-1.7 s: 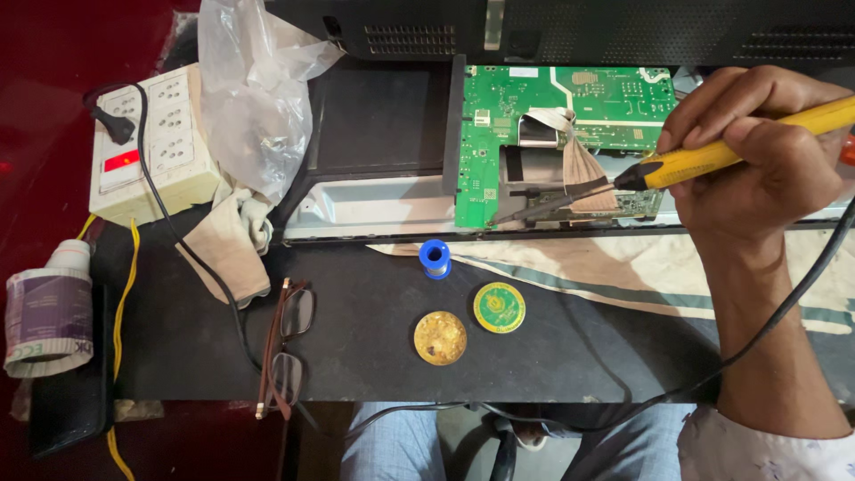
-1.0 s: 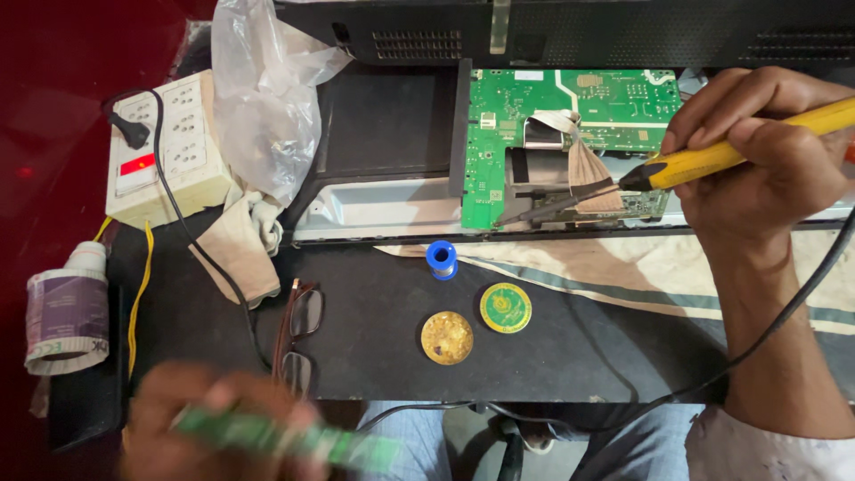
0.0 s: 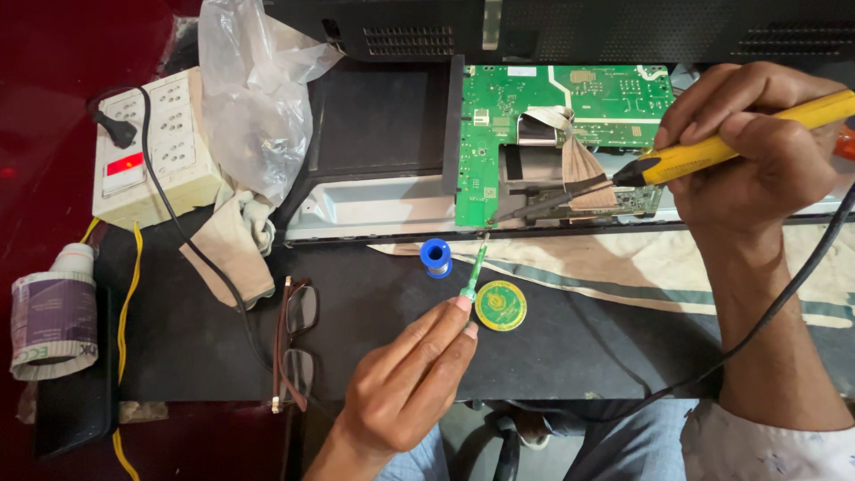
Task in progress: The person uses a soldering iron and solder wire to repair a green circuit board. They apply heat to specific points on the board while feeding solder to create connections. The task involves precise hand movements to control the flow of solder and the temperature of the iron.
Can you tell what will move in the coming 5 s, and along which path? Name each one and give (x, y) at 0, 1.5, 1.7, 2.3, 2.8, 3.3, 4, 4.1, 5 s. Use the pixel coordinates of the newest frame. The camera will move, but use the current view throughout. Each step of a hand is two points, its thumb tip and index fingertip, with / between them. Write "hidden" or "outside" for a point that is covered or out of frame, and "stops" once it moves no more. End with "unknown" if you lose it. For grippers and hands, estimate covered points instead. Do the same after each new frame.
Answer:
left hand: (468, 327)/(462, 324) (474, 293)/(457, 271) (474, 294)/(458, 271) (473, 294)/(460, 271) (473, 295)/(464, 271) (481, 292)/(467, 273) (476, 288)/(471, 267) (476, 286)/(473, 271) (479, 287)/(466, 263)
right hand: (748, 122)/(707, 156) (743, 129)/(699, 156) (739, 127)/(707, 163) (735, 134)/(692, 156) (739, 133)/(697, 154) (737, 133)/(696, 153) (736, 132)/(696, 153) (738, 130)/(697, 152) (746, 128)/(703, 152)

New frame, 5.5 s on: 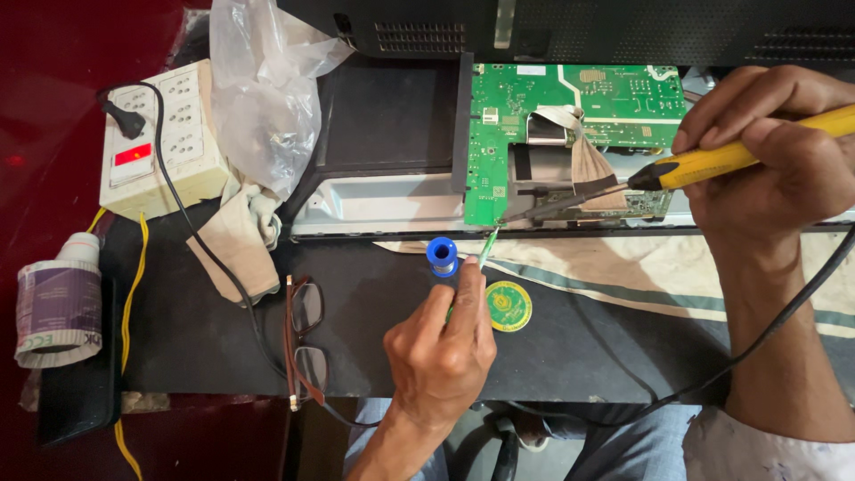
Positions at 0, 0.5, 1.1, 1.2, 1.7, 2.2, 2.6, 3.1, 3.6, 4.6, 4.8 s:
narrow green circuit board strip: (481, 265) (484, 262) (482, 265) (480, 268) (477, 278) (481, 267) (482, 265) (481, 276) (473, 288) (495, 288) (495, 288)
left hand: (482, 287)/(471, 257) (482, 293)/(475, 258) (483, 289)/(475, 257) (483, 291)/(474, 259) (480, 294)/(470, 263) (480, 294)/(471, 266) (483, 299)/(477, 263) (483, 298)/(476, 262) (488, 285)/(472, 257) (518, 290)/(502, 266) (519, 291)/(503, 268)

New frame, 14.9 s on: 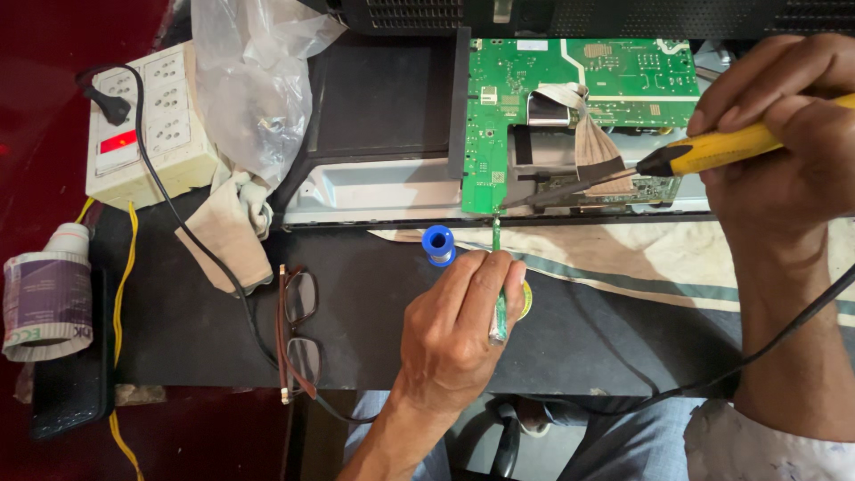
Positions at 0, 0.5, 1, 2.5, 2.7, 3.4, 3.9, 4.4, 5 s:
right hand: (768, 93)/(766, 140) (790, 95)/(751, 150) (788, 93)/(763, 147) (769, 85)/(773, 133) (775, 82)/(770, 134) (767, 90)/(757, 132) (790, 101)/(746, 142) (794, 103)/(753, 153) (782, 99)/(754, 150)

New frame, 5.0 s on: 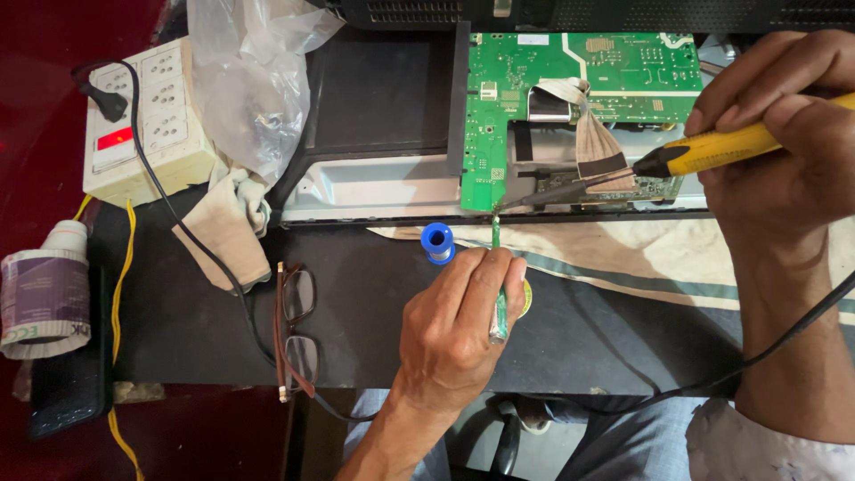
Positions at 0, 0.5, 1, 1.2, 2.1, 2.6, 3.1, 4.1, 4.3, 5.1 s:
right hand: (787, 94)/(758, 146) (751, 88)/(763, 132) (771, 88)/(762, 141) (778, 89)/(758, 141) (780, 85)/(765, 136) (786, 89)/(752, 148) (758, 95)/(755, 135) (767, 91)/(758, 139) (735, 92)/(763, 130) (779, 89)/(763, 140)

